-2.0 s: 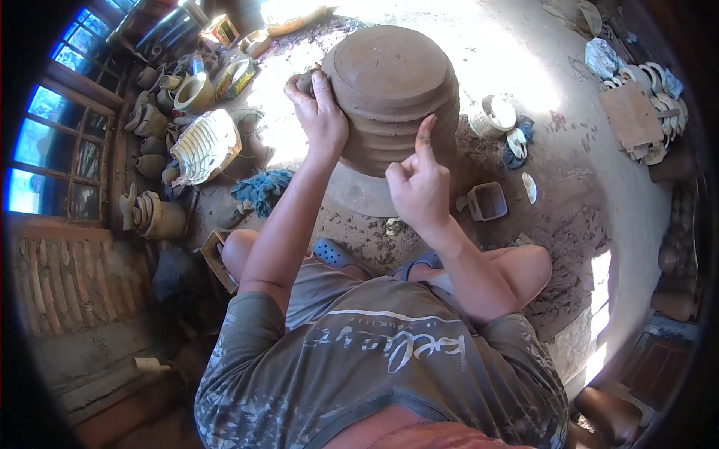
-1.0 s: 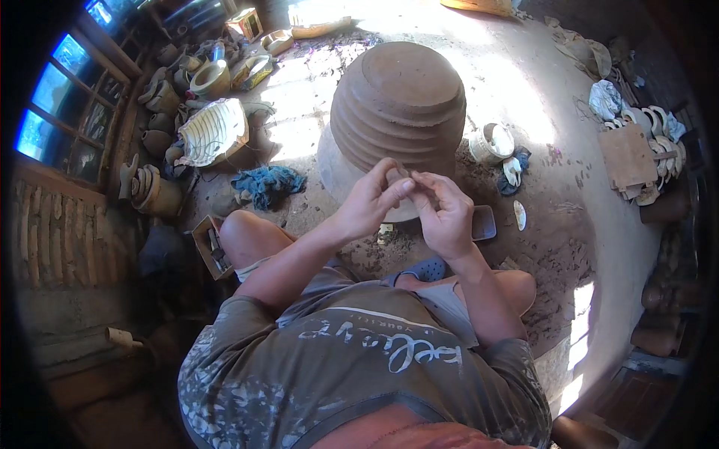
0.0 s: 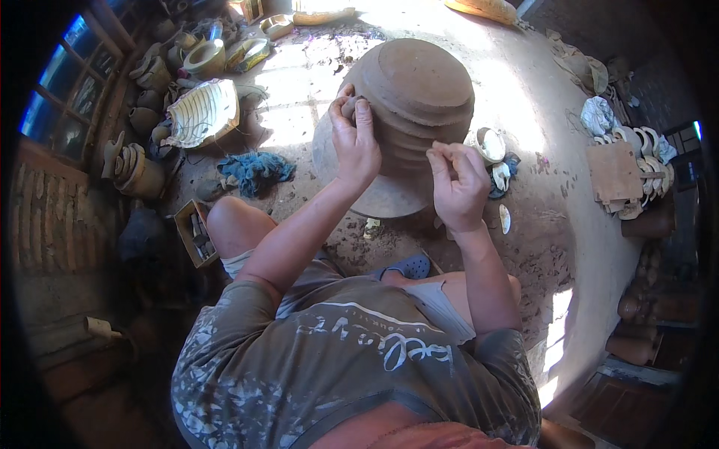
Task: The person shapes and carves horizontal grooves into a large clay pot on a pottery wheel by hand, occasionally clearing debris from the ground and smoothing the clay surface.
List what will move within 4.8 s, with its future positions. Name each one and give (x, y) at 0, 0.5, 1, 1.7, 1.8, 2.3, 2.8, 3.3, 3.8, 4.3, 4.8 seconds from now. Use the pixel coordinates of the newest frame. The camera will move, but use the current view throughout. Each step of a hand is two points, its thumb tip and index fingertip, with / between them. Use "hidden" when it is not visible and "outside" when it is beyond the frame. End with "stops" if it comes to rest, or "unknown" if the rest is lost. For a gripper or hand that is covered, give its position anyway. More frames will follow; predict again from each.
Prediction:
small lump of clay: (352, 108) (357, 93) (347, 61) (353, 47) (353, 46) (343, 63) (349, 107) (369, 140) (363, 135) (330, 95) (340, 53)
left hand: (363, 102)/(349, 90) (371, 88)/(348, 78) (364, 60)/(348, 57) (368, 47)/(364, 46) (368, 47)/(365, 46) (356, 58)/(349, 58) (363, 106)/(345, 97) (386, 150)/(358, 118) (378, 138)/(356, 118) (341, 90)/(330, 83) (354, 53)/(351, 52)
right hand: (434, 152)/(441, 150) (406, 120)/(406, 118) (409, 122)/(410, 121) (453, 136)/(456, 129) (450, 137)/(451, 129) (427, 130)/(428, 125) (408, 122)/(411, 121) (376, 109)/(382, 113) (402, 124)/(401, 119) (408, 125)/(409, 129) (431, 137)/(429, 133)

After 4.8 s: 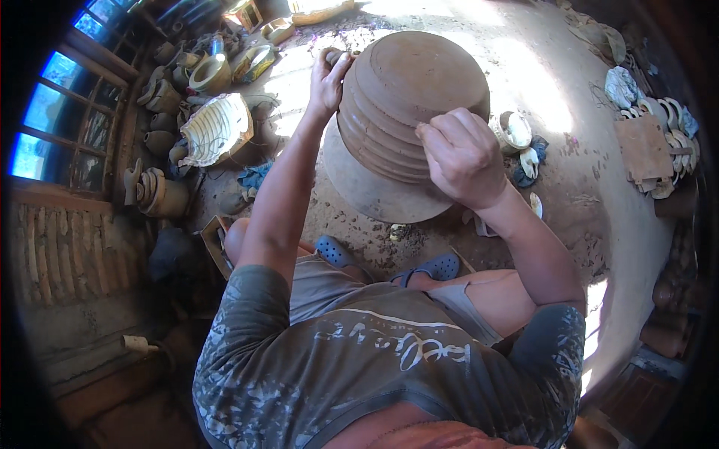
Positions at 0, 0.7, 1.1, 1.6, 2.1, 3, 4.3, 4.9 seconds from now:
small lump of clay: (334, 56) (327, 70) (402, 195) (406, 192) (361, 138) (379, 145) (336, 111) (379, 158)
left hand: (348, 54)/(345, 53) (342, 67)/(335, 68) (398, 183)/(405, 190) (419, 197)/(415, 192) (394, 145)/(349, 120) (418, 156)/(371, 135) (378, 131)/(338, 90) (395, 164)/(366, 140)
right hand: (438, 143)/(434, 139) (474, 162)/(480, 156) (417, 200)/(411, 187) (423, 205)/(426, 197) (445, 187)/(457, 182) (381, 116)/(387, 123) (447, 137)/(448, 131) (415, 136)/(419, 137)

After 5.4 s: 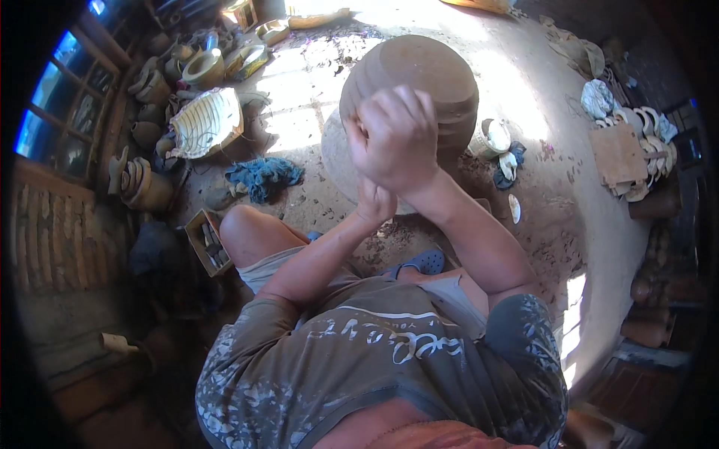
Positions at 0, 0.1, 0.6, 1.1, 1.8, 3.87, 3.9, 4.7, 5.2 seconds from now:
round pottery wheel: (376, 174) (382, 178) (382, 178) (382, 178) (382, 178) (398, 182) stops
small lump of clay: (371, 144) (367, 143) (411, 204) (413, 211) (409, 205) (376, 39) (375, 39) (370, 57) (370, 61)
left hand: (385, 173)/(380, 144) (376, 154)/(371, 128) (412, 194)/(406, 217) (425, 212)/(416, 226) (422, 213)/(410, 218) (400, 58)/(387, 33) (400, 57)/(386, 34) (403, 65)/(371, 50) (389, 59)/(366, 56)
right hand: (362, 119)/(371, 122) (381, 143)/(388, 147) (415, 217)/(418, 202) (426, 225)/(426, 213) (420, 219)/(420, 215) (457, 139)/(468, 144) (461, 136)/(470, 140) (451, 157)/(462, 129) (399, 177)/(408, 148)

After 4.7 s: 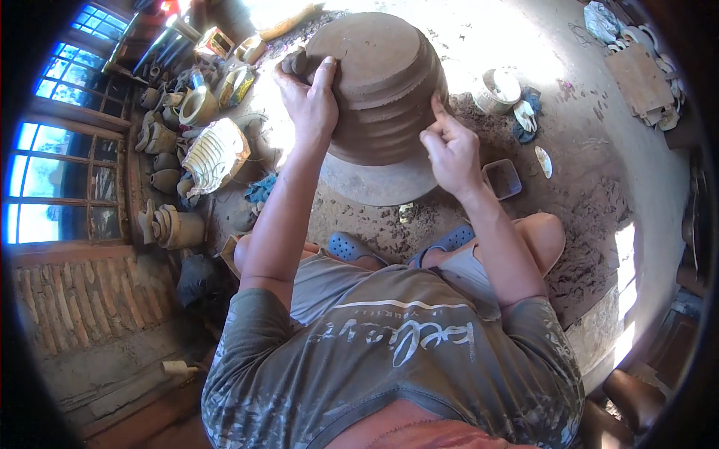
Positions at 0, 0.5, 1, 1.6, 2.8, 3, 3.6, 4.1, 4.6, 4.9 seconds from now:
small lump of clay: (297, 64) (297, 69) (386, 197) (399, 198) (294, 40) (296, 37) (290, 53) (293, 67) (297, 72) (280, 86)
left hand: (331, 57)/(298, 55) (310, 60)/(295, 63) (378, 172)/(396, 206) (404, 178)/(405, 202) (329, 50)/(322, 29) (324, 48)/(314, 22) (324, 54)/(306, 35) (333, 59)/(295, 57) (337, 60)/(294, 64) (297, 82)/(289, 74)
right hand: (428, 131)/(431, 97) (373, 173)/(372, 140) (404, 198)/(397, 175) (417, 200)/(412, 190) (406, 121)/(434, 126) (418, 116)/(444, 117) (438, 117)/(439, 91) (388, 165)/(407, 117) (405, 150)/(418, 107) (354, 205)/(348, 193)

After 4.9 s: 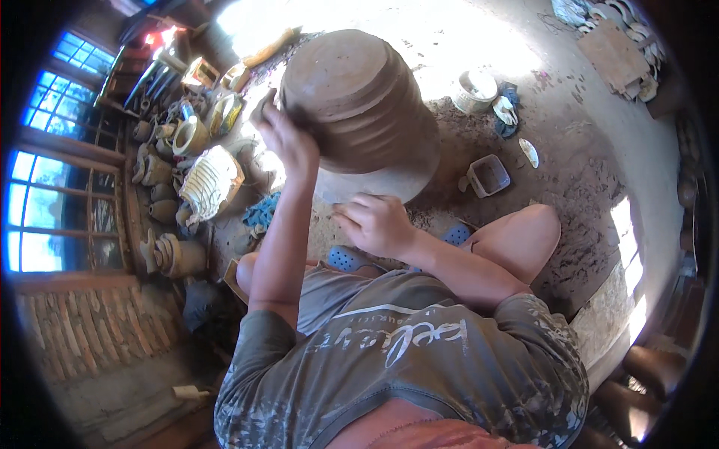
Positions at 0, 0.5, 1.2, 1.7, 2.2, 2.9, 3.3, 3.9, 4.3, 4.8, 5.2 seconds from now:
large ribbed clay pot: (352, 101) (350, 103) (350, 103) (350, 103) (350, 103) (350, 103) (350, 103) (350, 103) (350, 103) (360, 93) (366, 91)
small lump of clay: (265, 109) (372, 217) hidden hidden (392, 232) (404, 220) (396, 207) (404, 222) (404, 212) (278, 110) (287, 105)
left hand: (280, 103)/(272, 97) (365, 205)/(375, 225) (382, 238)/(369, 231) (414, 240)/(403, 241) (396, 232)/(398, 238) (399, 211)/(408, 232) (390, 200)/(397, 213) (401, 211)/(416, 227) (407, 214)/(409, 216) (281, 109)/(282, 105) (293, 101)/(288, 102)
right hand: (345, 213)/(338, 202) (583, 282)/(584, 286) (534, 348)/(536, 348) (475, 222)/(469, 206) (399, 242)/(396, 226) (408, 232)/(410, 220) (409, 206)/(406, 200) (410, 230)/(408, 217) (416, 219)/(417, 211) (360, 144)/(358, 139) (341, 129)/(337, 127)

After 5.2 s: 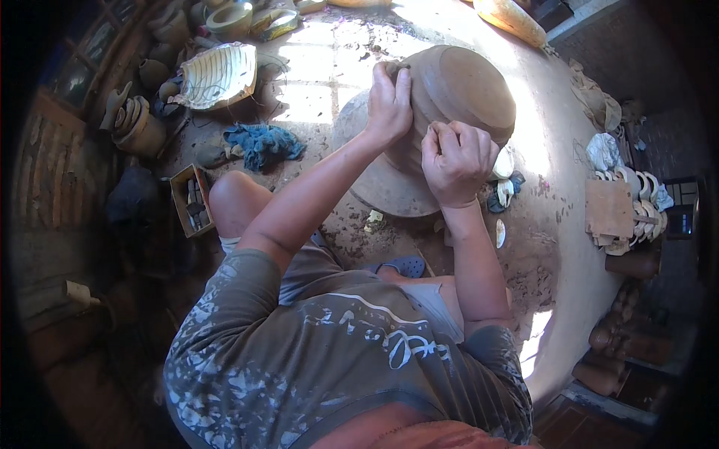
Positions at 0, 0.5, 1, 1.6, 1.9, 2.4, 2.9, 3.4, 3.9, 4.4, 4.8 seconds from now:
small lump of clay: (392, 68) (393, 53) (398, 44) (391, 49) (386, 61) (381, 88) (398, 193) (368, 113) (383, 99) (375, 80) (378, 55)
left hand: (404, 71)/(390, 66) (404, 55)/(397, 53) (408, 48)/(408, 47) (400, 51)/(395, 49) (396, 63)/(385, 56) (390, 93)/(385, 85) (397, 179)/(396, 199) (385, 120)/(376, 107) (395, 104)/(382, 91) (384, 78)/(383, 75) (383, 51)/(388, 53)
right hand: (435, 131)/(437, 128) (435, 137)/(437, 132) (465, 160)/(470, 155) (465, 161)/(468, 155) (453, 151)/(456, 148) (420, 125)/(425, 128) (409, 200)/(412, 189) (439, 177)/(443, 174) (432, 132)/(436, 131) (429, 127)/(431, 129) (440, 140)/(441, 138)

